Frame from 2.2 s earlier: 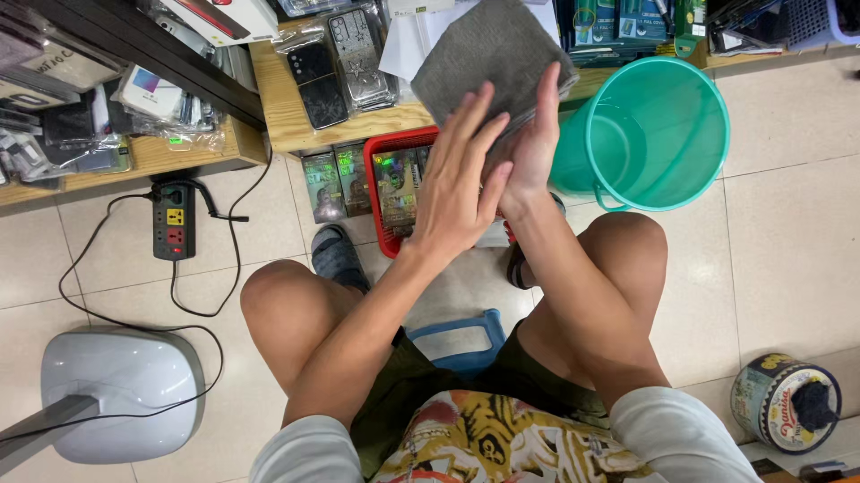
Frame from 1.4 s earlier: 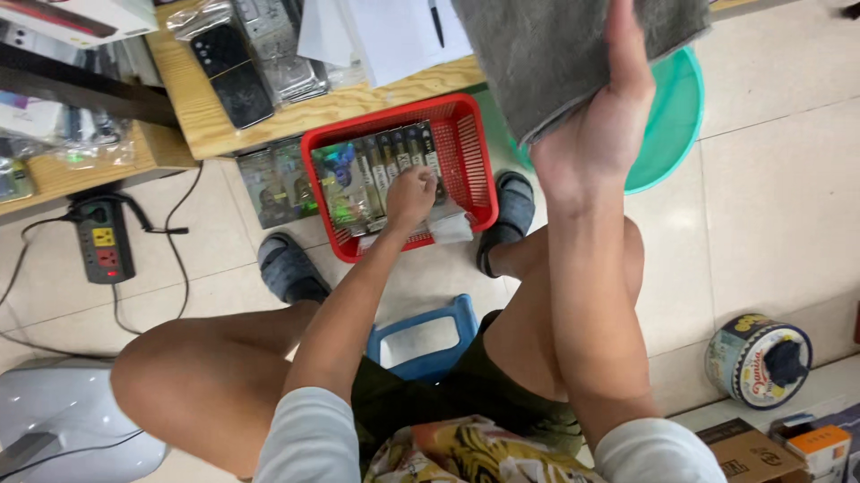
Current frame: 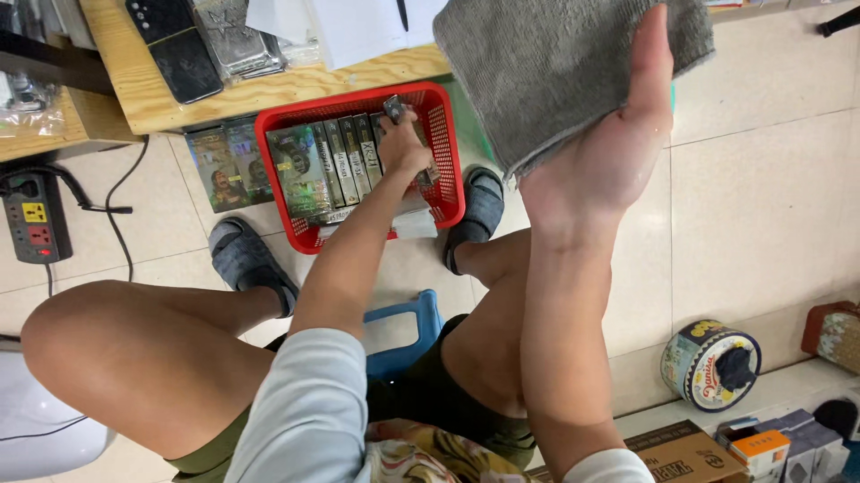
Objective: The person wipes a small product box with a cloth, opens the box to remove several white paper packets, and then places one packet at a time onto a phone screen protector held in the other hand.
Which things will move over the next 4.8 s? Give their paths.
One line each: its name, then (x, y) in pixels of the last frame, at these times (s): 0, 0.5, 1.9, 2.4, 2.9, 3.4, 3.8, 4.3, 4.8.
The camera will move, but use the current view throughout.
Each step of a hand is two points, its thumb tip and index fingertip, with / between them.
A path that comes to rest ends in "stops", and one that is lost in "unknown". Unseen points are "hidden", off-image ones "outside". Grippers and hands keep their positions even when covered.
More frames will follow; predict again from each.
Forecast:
gray cleaning cloth: (564, 67) (530, 57) (423, 110) (245, 223) (340, 85) (418, 45) (347, 159) (295, 163) (362, 69)
black screen protector box with gorilla print: (410, 141) (351, 127) (296, 106) (156, 113) (299, 174) (322, 214) (220, 94) (208, 85) (321, 160)
left hand: (421, 161)/(417, 120) (326, 154)/(268, 96) (63, 81)/(71, 3) (9, 89)/(136, 46) (234, 163)/(287, 78) (345, 257)/(304, 115) (124, 95)/(138, 46) (204, 90)/(83, 20) (327, 170)/(254, 73)
right hand: (658, 20)/outside (588, 32)/outside (378, 90)/(400, 43) (253, 270)/(228, 216) (343, 172)/(344, 111) (490, 33)/outside (377, 184)/(355, 127) (308, 195)/(299, 116) (386, 93)/outside

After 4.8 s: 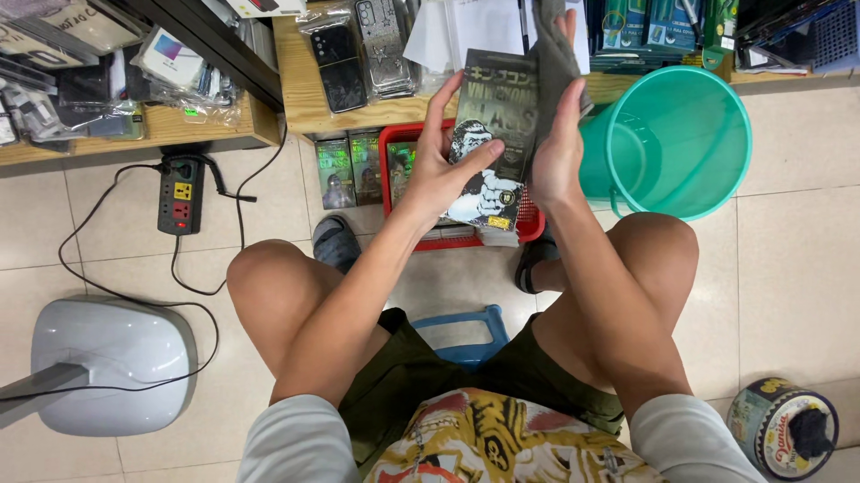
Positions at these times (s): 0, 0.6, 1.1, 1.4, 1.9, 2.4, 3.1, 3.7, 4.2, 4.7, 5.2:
gray cleaning cloth: (555, 70) (506, 144) (463, 148) (486, 111) (553, 49) (508, 119) (505, 97) (571, 62) (489, 112) (524, 103) (511, 93)
black screen protector box with gorilla print: (492, 141) (428, 83) (418, 106) (461, 126) (503, 177) (407, 87) (467, 139) (490, 168) (457, 141) (473, 134) (391, 95)
left hand: (504, 145)/(461, 74) (405, 70)/(360, 30) (402, 65)/(368, 45) (448, 93)/(459, 57) (512, 152)/(523, 107) (341, 75)/(373, 70) (457, 106)/(461, 93) (490, 149)/(484, 105) (479, 142)/(463, 117) (492, 140)/(476, 113) (328, 74)/(365, 67)
right hand: (580, 82)/(569, 27) (523, 136)/(487, 105) (426, 187)/(461, 111) (486, 156)/(489, 80) (607, 54)/(571, 38) (560, 130)/(519, 95) (528, 120)/(513, 51) (649, 51)/(591, 19) (503, 163)/(477, 96) (531, 102)/(518, 65) (533, 124)/(523, 92)

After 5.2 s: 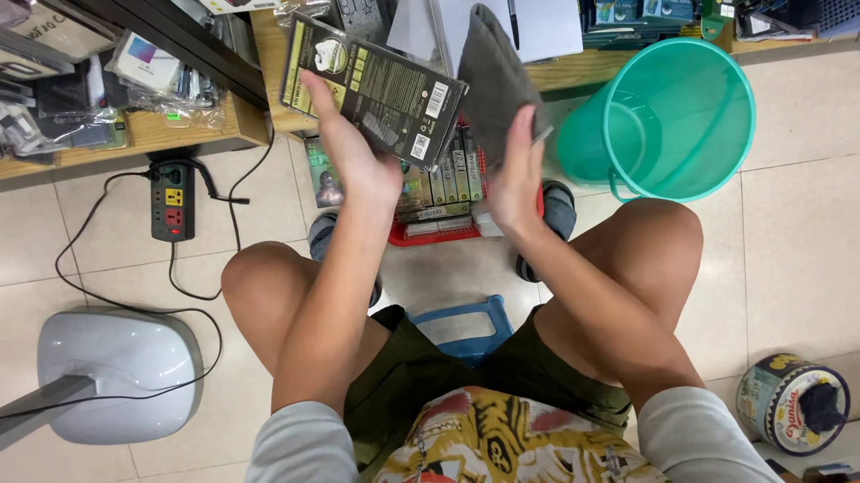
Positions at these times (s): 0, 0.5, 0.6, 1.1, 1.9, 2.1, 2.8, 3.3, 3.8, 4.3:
gray cleaning cloth: (497, 83) (424, 138) (422, 150) (455, 160) (577, 134) (711, 65) (664, 111) (629, 146) stops
black screen protector box with gorilla print: (372, 91) (359, 89) (352, 85) (344, 49) (365, 59) (373, 61) (409, 82) (444, 74) (451, 129) (465, 126)
left hand: (303, 74)/(345, 62) (302, 91)/(348, 60) (293, 91)/(330, 58) (283, 78)/(315, 94) (327, 68)/(315, 102) (316, 72)/(311, 92) (345, 77)/(386, 63) (356, 80)/(287, 83) (476, 176)/(447, 81) (477, 165)/(469, 81)
right hand: (523, 115)/(512, 80) (421, 186)/(413, 133) (422, 196)/(410, 151) (471, 125)/(464, 143) (639, 63)/(629, 79) (768, 18)/(770, 53) (572, 70)/(543, 75) (503, 86)/(508, 75) (461, 123)/(469, 107) (499, 132)/(497, 89)

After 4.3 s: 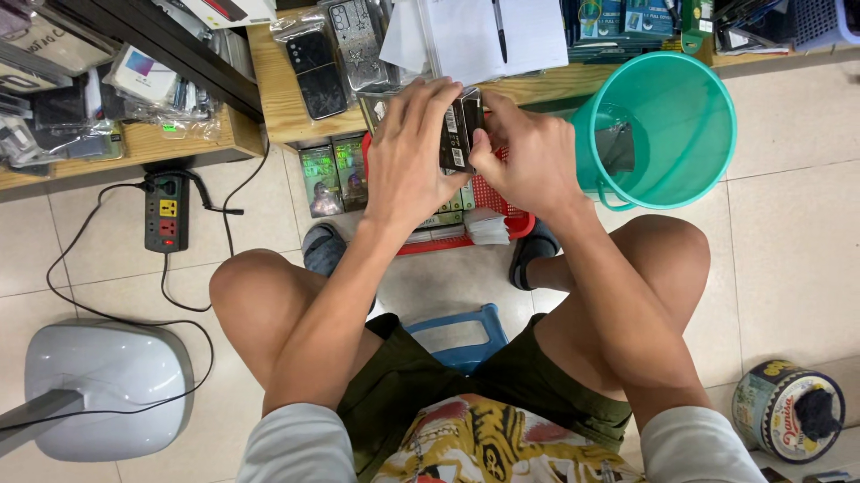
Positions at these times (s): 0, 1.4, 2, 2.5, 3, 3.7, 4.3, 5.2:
black screen protector box with gorilla print: (450, 130) (446, 120) (431, 120) (401, 101) (467, 53) (412, 17) outside (462, 114)
stack of white paper packets: hidden (466, 124) (445, 120) hidden hidden (475, 105) (481, 95) (624, 11)
left hand: (464, 169)/(453, 86) (470, 169)/(456, 87) (470, 171)/(431, 57) (440, 151)/(441, 69) (468, 103)/(388, 53) (422, 76)/(377, 34) (406, 69)/(351, 17) (429, 109)/(452, 115)
right hand: (483, 136)/(480, 95) (476, 119)/(475, 102) (454, 178)/(465, 112) (479, 130)/(476, 60) (507, 67)/(497, 66) (490, 70)/(466, 62) (488, 92)/(483, 70) (658, 23)/(654, 12)

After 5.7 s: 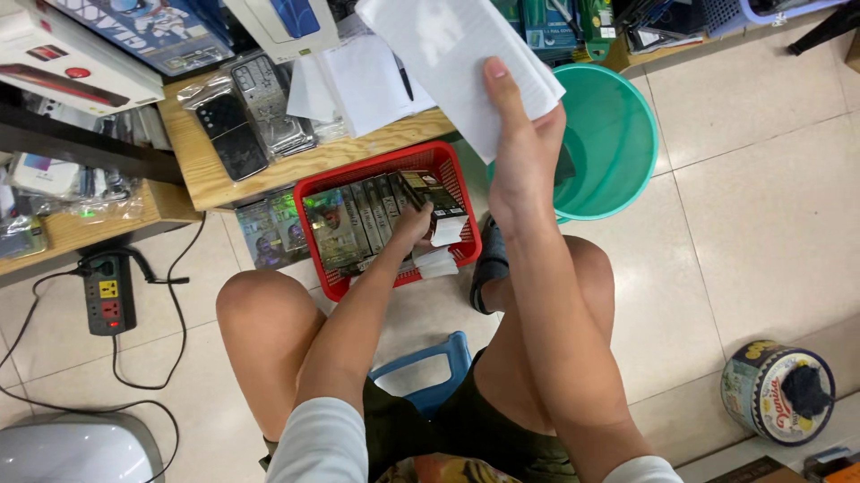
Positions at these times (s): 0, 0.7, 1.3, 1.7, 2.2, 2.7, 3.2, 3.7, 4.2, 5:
stack of white paper packets: (460, 60) (422, 64) (231, 186) (194, 208) (234, 187) (269, 178) (283, 154) (281, 144) (276, 141) (270, 133)
left hand: (430, 202)/(422, 212) (401, 128)/(424, 131) (220, 161)/(277, 148) (200, 201)/(238, 174) (148, 230)/(252, 200) (272, 205)/(281, 175) (271, 185)/(266, 153) (256, 175)/(256, 150) (231, 179)/(241, 161) (203, 182)/(230, 151)
right hand: (494, 67)/(498, 53) (442, 84)/(472, 71) (292, 274)/(272, 230) (267, 274)/(261, 217) (297, 225)/(297, 238) (309, 212)/(325, 220) (328, 173)/(333, 181) (326, 172)/(327, 171) (326, 168)/(329, 169) (339, 160)/(342, 164)

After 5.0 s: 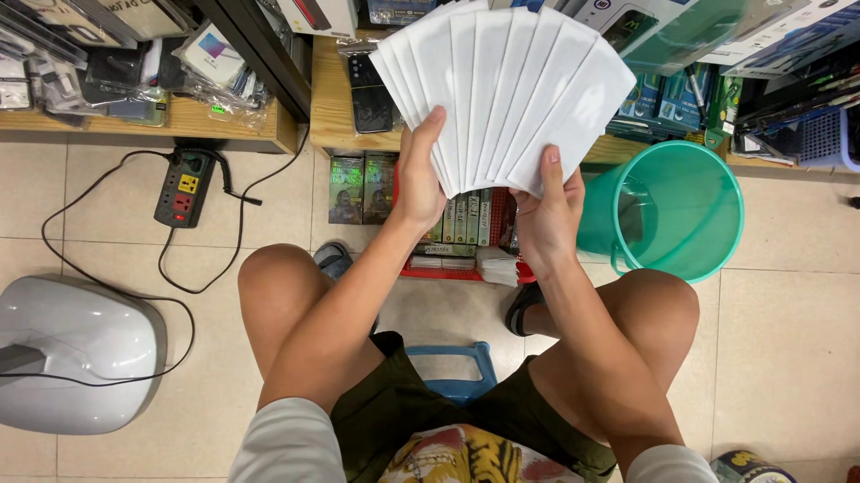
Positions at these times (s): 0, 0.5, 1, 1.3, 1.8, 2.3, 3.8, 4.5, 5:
stack of white paper packets: (500, 98) (504, 92) (505, 88) (498, 121) (457, 139) (469, 123) (387, 96) (397, 106) (471, 144)
left hand: (430, 117)/(435, 101) (424, 110)/(445, 80) (461, 120)/(455, 86) (519, 162)/(499, 132) (495, 127)/(436, 98) (521, 160)/(467, 80) (422, 132)/(383, 86) (411, 112)/(360, 72) (494, 115)/(495, 146)
right hand: (557, 142)/(544, 146) (565, 143)/(553, 147) (566, 143)/(554, 147) (486, 172)/(502, 134) (463, 176)/(494, 136) (538, 140)/(471, 128) (430, 216)/(427, 222) (445, 154)/(452, 157) (470, 219)/(471, 233)

